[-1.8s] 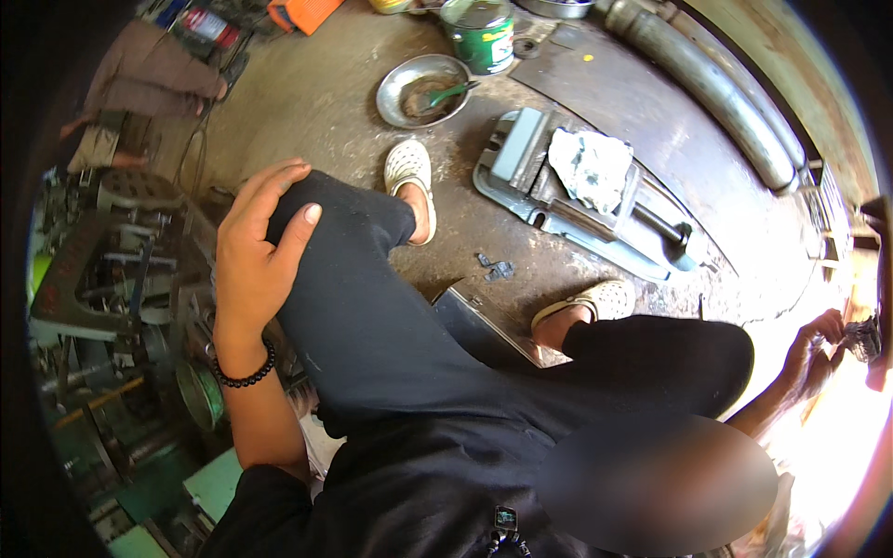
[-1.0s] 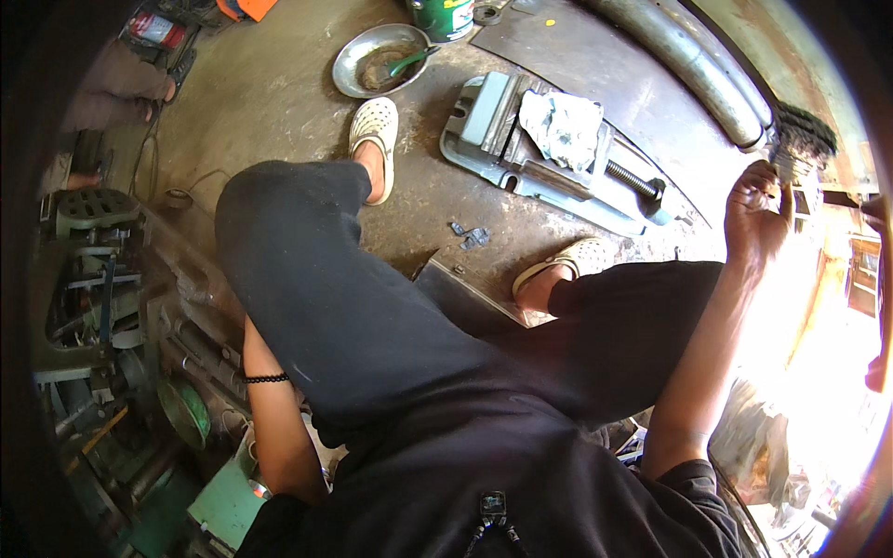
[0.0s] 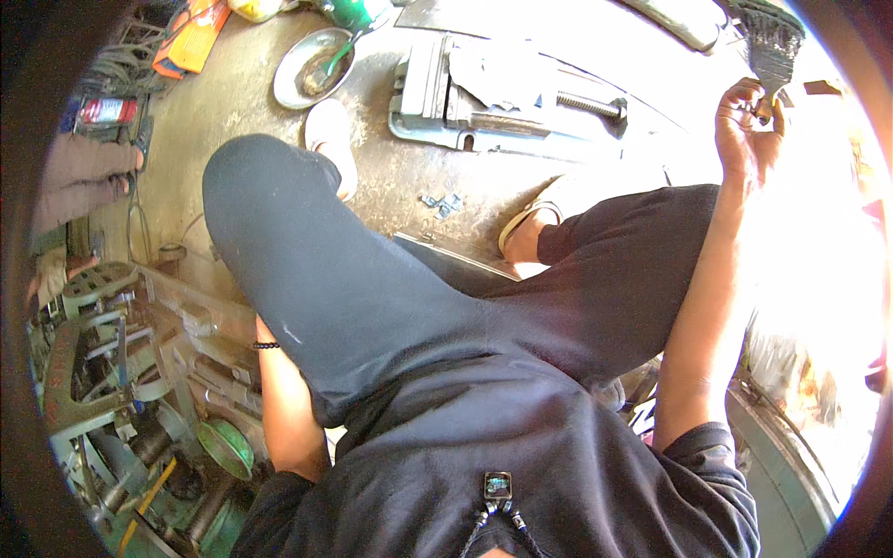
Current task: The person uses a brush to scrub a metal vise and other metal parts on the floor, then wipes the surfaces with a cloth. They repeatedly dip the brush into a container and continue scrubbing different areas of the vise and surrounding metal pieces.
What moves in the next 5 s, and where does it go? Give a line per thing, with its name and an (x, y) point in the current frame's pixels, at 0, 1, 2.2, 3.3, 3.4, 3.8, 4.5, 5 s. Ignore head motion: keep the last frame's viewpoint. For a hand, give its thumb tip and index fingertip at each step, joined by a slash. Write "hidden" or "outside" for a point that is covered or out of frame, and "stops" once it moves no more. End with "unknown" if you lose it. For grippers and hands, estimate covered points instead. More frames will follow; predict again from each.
paintbrush with yellow and black handle: (770, 63) (765, 86) (711, 29) (593, 32) (594, 33) (539, 12) (474, 14) (456, 16)
stained white cloth rag: (498, 75) (498, 75) (498, 75) (428, 57) (332, 47) (304, 152) stops
left hand: (287, 270)/(300, 270) (304, 260)/(316, 260) (252, 122)/(259, 119) (396, 50)/(397, 42) (327, 49)/(321, 45) (291, 163)/(293, 139) (299, 133)/(294, 158) (295, 133)/(292, 159)
right hand: (778, 109)/(764, 86) (774, 124)/(764, 111) (745, 42)/(733, 37) (626, 29)/(619, 31) (627, 29)/(619, 31) outside/(564, 1) (485, 8)/(491, 11) (462, 16)/(461, 14)

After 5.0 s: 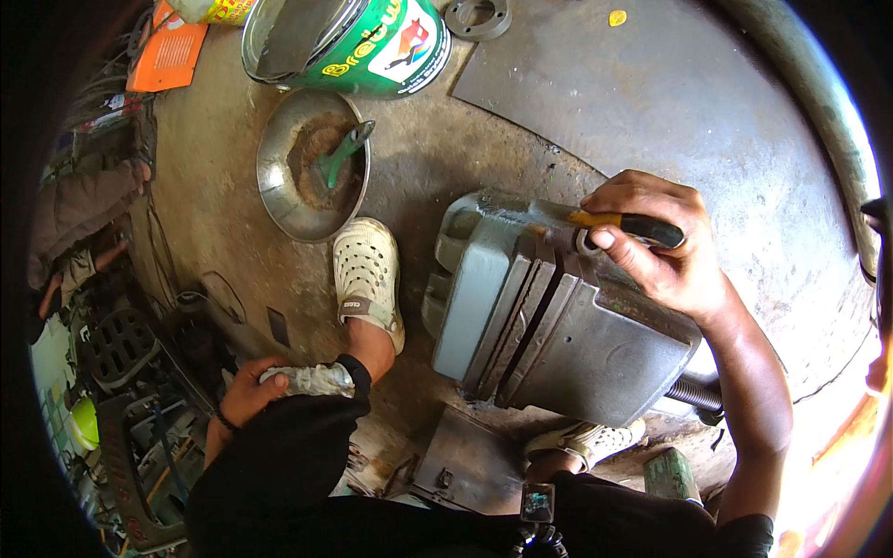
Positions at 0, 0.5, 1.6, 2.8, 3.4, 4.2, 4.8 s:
paintbrush with yellow and black handle: (579, 219) (565, 201) (718, 216) (548, 215) (529, 213) (501, 207) (462, 175)
stained white cloth rag: (311, 379) (309, 381) (302, 380) (308, 383) (309, 383) (320, 388) (326, 393)
left hand: (284, 376)/(292, 376) (279, 380)/(285, 383) (275, 373)/(283, 369) (281, 379)/(288, 381) (284, 378)/(290, 381) (295, 385)/(299, 385) (305, 393)/(306, 391)
right hand: (591, 233)/(593, 212) (581, 217)/(583, 193) (782, 242)/(760, 209) (566, 240)/(565, 216) (545, 238)/(543, 212) (505, 225)/(502, 195) (477, 181)/(477, 158)

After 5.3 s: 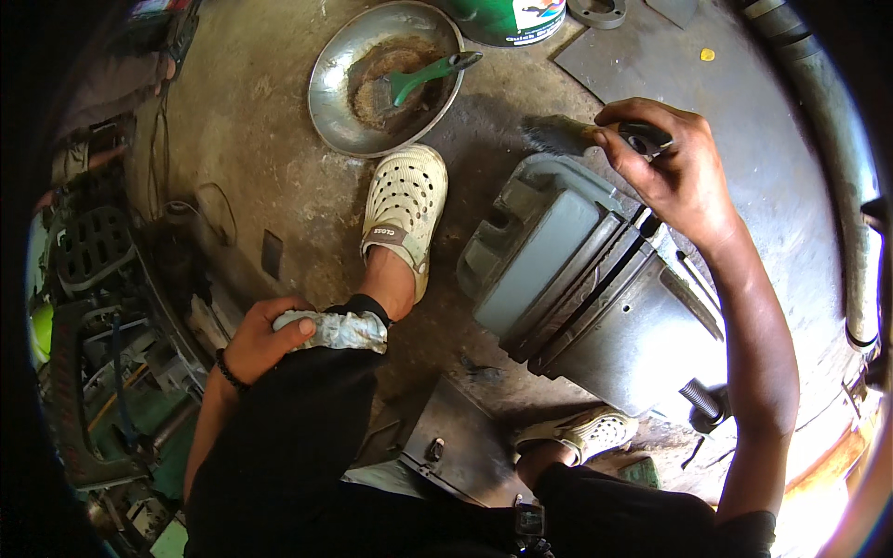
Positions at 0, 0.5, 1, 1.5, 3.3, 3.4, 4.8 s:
paintbrush with yellow and black handle: (586, 135) (581, 157) (660, 162) (664, 188) (598, 212) (609, 198) (548, 287)
stained white cloth rag: (335, 331) (334, 329) (317, 324) (314, 323) (322, 325) (322, 325) (326, 317)
left hand: (313, 325)/(313, 326) (310, 323)/(306, 322) (291, 316)/(293, 320) (288, 315)/(286, 320) (297, 315)/(298, 319) (298, 314)/(298, 318) (301, 307)/(304, 309)
right hand: (596, 140)/(596, 124) (603, 154)/(605, 140) (681, 177)/(674, 167) (680, 198)/(679, 184) (602, 207)/(607, 194) (618, 187)/(620, 175) (555, 274)/(560, 257)

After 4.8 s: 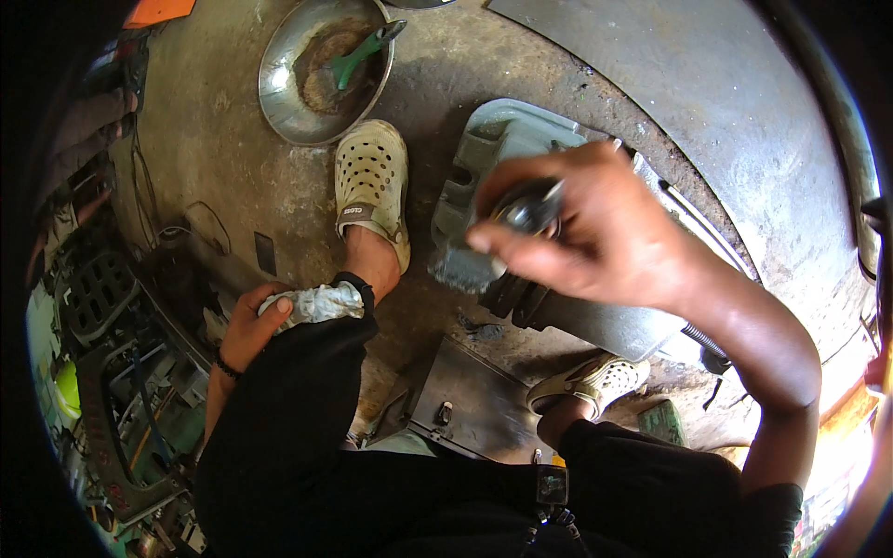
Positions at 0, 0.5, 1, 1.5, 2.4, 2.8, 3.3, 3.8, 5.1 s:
paintbrush with yellow and black handle: (491, 240) (624, 43) (492, 237) (681, 37) (594, 63) (577, 79) (566, 87) (650, 82) (633, 121)
left hand: (288, 300)/(295, 300) (288, 300)/(293, 302) (288, 297)/(296, 299) (282, 306)/(285, 311) (275, 301)/(280, 314) (276, 303)/(281, 310) stops
right hand: (494, 225)/(503, 206) (647, 22)/(652, 46) (492, 232)/(500, 213) (731, 34)/(712, 15) (616, 61)/(619, 53) (589, 60)/(595, 57) (588, 92)/(586, 78) (679, 93)/(673, 85) (655, 123)/(656, 115)

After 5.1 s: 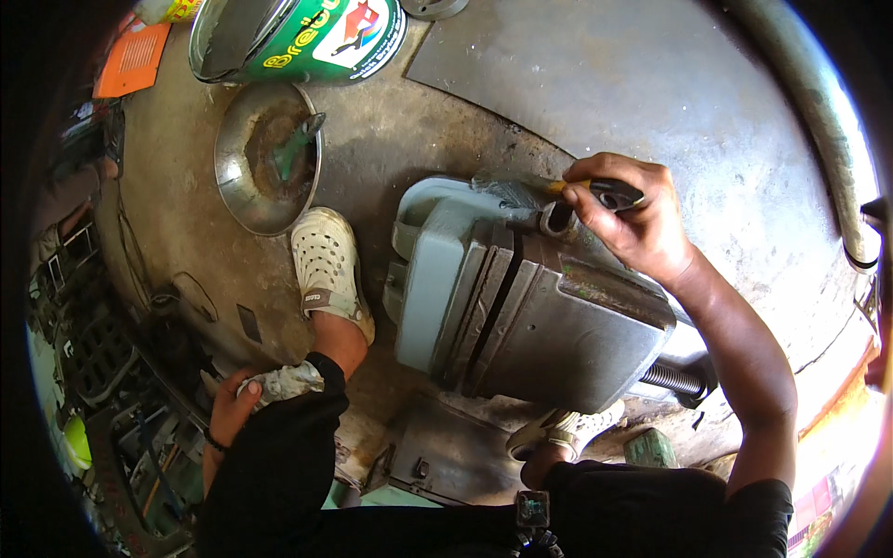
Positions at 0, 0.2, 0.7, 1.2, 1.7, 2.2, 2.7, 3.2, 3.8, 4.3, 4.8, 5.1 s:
paintbrush with yellow and black handle: (551, 188) (553, 186) (541, 194) (550, 188) (536, 171) (533, 146) (544, 172) (567, 173) (569, 176) (579, 151) (566, 180) (567, 169)
left hand: (258, 382)/(264, 380) (255, 379)/(265, 378) (256, 369)/(263, 371) (258, 363)/(262, 364) (251, 369)/(261, 370) (248, 371)/(261, 375) (250, 377)/(261, 380) (250, 381)/(262, 380) (247, 386)/(260, 380) (247, 383)/(262, 375) (240, 383)/(257, 370) (275, 309)/(308, 300)
right hand: (575, 187)/(578, 174) (578, 186)/(577, 173) (567, 202)/(567, 180) (562, 179)/(563, 176) (556, 150)/(553, 160) (555, 118)/(556, 137) (559, 138)/(559, 156) (584, 140)/(585, 158) (585, 144)/(585, 162) (608, 125)/(597, 127) (583, 175)/(587, 162) (589, 158)/(587, 146)

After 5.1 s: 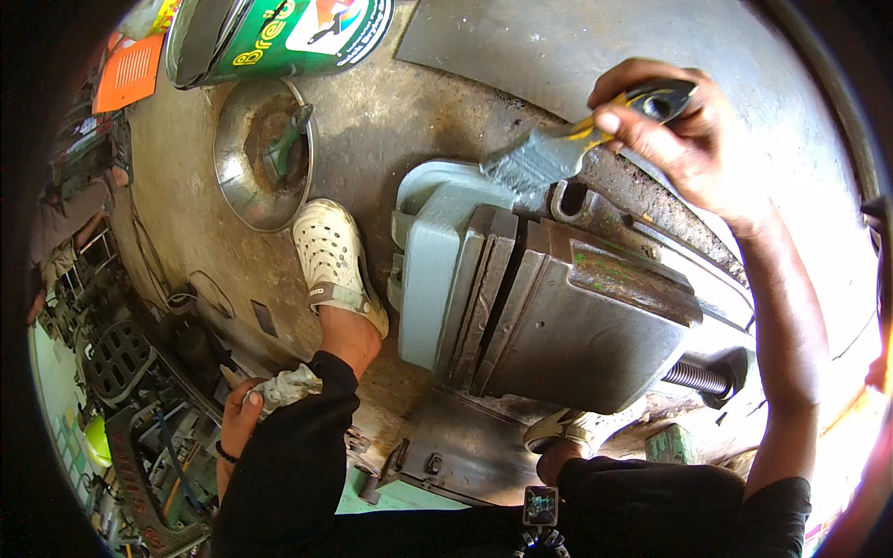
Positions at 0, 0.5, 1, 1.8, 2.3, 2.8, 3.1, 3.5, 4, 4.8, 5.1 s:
paintbrush with yellow and black handle: (572, 142) (577, 141) (559, 160) (559, 162) (617, 76) (757, 87) (834, 258) (816, 379) (779, 422) (796, 529) (794, 495)
stained white cloth rag: (286, 388) (289, 390) (290, 391) (289, 391) (288, 390) (254, 368) (146, 79) hidden hidden (676, 414) (686, 366)
left hand: (276, 306)/(312, 295) (315, 255)/(352, 239) (313, 254)/(349, 238) (298, 296)/(327, 283) (262, 384)/(283, 378) (228, 313)/(245, 298) (126, 72)/(126, 55) unknown
right hand: (596, 128)/(595, 116) (599, 120)/(603, 108) (572, 149)/(582, 133) (584, 146)/(587, 130) (691, 63)/(661, 39) (850, 137)/(823, 90) unknown

